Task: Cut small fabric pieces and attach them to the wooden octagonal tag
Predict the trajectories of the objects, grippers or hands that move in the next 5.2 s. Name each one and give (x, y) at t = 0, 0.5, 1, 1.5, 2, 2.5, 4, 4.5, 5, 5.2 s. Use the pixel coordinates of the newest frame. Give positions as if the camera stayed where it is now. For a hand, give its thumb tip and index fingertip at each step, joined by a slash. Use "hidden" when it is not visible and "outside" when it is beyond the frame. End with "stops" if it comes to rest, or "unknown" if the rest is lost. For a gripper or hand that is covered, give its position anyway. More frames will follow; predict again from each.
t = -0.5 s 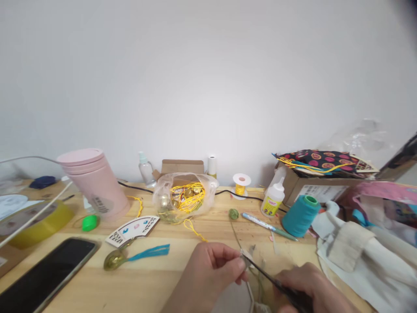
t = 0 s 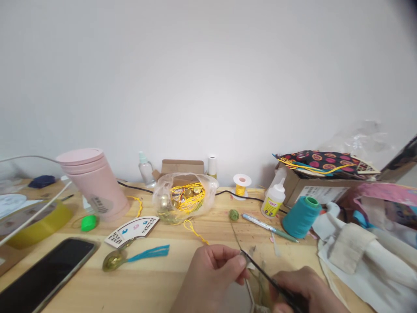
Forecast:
black metal scissors: hidden (291, 277) (288, 269) (295, 270) (296, 267) (292, 259) stops
small grey patterned fabric cutout: (246, 258) (247, 258) (248, 256) (256, 262) (259, 265) (256, 263) (256, 269) (239, 279) (234, 279) (236, 275)
small translucent white backing scrap: hidden hidden hidden hidden hidden hidden (248, 259) (232, 270) (198, 268) (196, 267)
left hand: (248, 258)/(248, 279) (250, 254)/(249, 275) (254, 254)/(252, 268) (263, 262)/(265, 273) (260, 259)/(268, 271) (258, 259)/(256, 269) (258, 263)/(255, 270) (238, 263)/(234, 273) (200, 262)/(197, 275) (196, 257)/(197, 262)

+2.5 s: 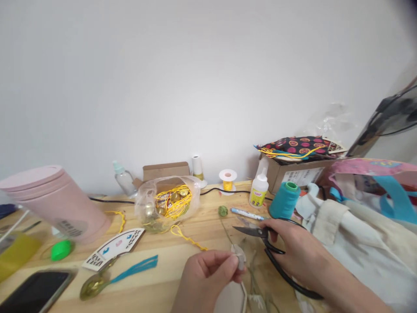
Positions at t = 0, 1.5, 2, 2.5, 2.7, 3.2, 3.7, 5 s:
small grey patterned fabric cutout: (239, 260) (242, 265) (225, 278) (224, 278) (226, 273) (224, 275) stops
small translucent white backing scrap: hidden (236, 255) (220, 270) (187, 274) stops
left hand: (242, 254)/(243, 264) (244, 257)/(244, 264) (223, 263)/(221, 273) (188, 268)/(188, 281) (185, 263)/(188, 268) (179, 277)/(184, 272) (186, 278)/(191, 276) (202, 312)/(209, 282)
right hand: (275, 246)/(258, 230) (245, 268)/(244, 272) (229, 275)/(229, 282) (232, 284)/(223, 285) (236, 279)/(227, 282) (236, 291)/(226, 295) (239, 291)/(231, 294) (235, 288)/(232, 295)

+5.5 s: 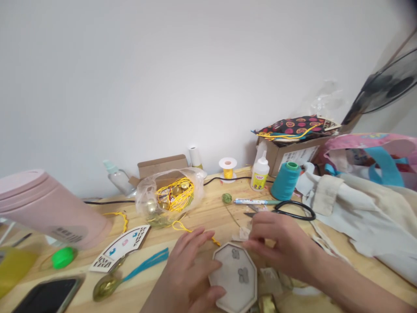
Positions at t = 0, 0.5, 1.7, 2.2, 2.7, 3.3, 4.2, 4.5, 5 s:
small whitish fabric piece: (268, 275) (268, 275) (270, 278) (245, 256) (231, 258) (195, 238) (212, 251) (220, 264) (222, 268)
right hand: (248, 237)/(257, 251) (268, 194)/(270, 208) (277, 282)/(272, 280) (237, 266)/(242, 252) (234, 261)/(233, 254) (236, 265)/(231, 266) (229, 245)/(232, 250) (227, 267)/(224, 267) (232, 265)/(224, 262)

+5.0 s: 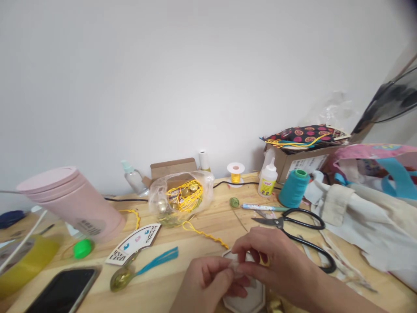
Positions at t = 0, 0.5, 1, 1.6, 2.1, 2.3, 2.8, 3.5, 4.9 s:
small whitish fabric piece: (233, 267) (235, 265) (239, 270) (236, 260) (234, 260) stops
left hand: (243, 265)/(249, 267) (242, 262)/(250, 275) (242, 266)/(249, 279) (239, 260)/(245, 270) (238, 260)/(238, 264) (238, 260)/(238, 264) (235, 257)/(240, 264) (234, 255)/(237, 263) (232, 253)/(238, 264)
right hand: (242, 266)/(235, 263) (243, 264)/(232, 258) (241, 261)/(231, 252) (236, 253)/(235, 244) (235, 250)/(236, 243) (235, 253)/(235, 243) (234, 249)/(236, 243) (233, 241)/(238, 243) (231, 252)/(235, 243)

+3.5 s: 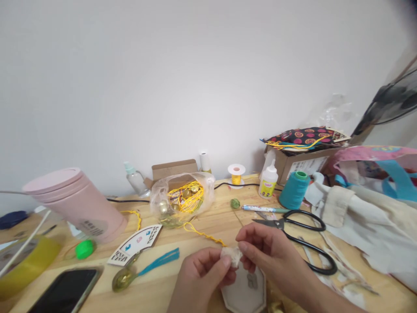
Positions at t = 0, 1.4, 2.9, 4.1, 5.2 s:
small whitish fabric piece: (231, 256) (233, 259) (232, 259) (230, 260) (235, 274)
left hand: (235, 255)/(238, 264) (233, 253)/(239, 264) (241, 261)/(246, 267) (232, 251)/(236, 269) (226, 257)/(229, 250)
right hand: (234, 242)/(239, 244) (232, 253)/(236, 244) (230, 260)/(236, 250) (234, 246)/(235, 248) (233, 265)/(233, 253)

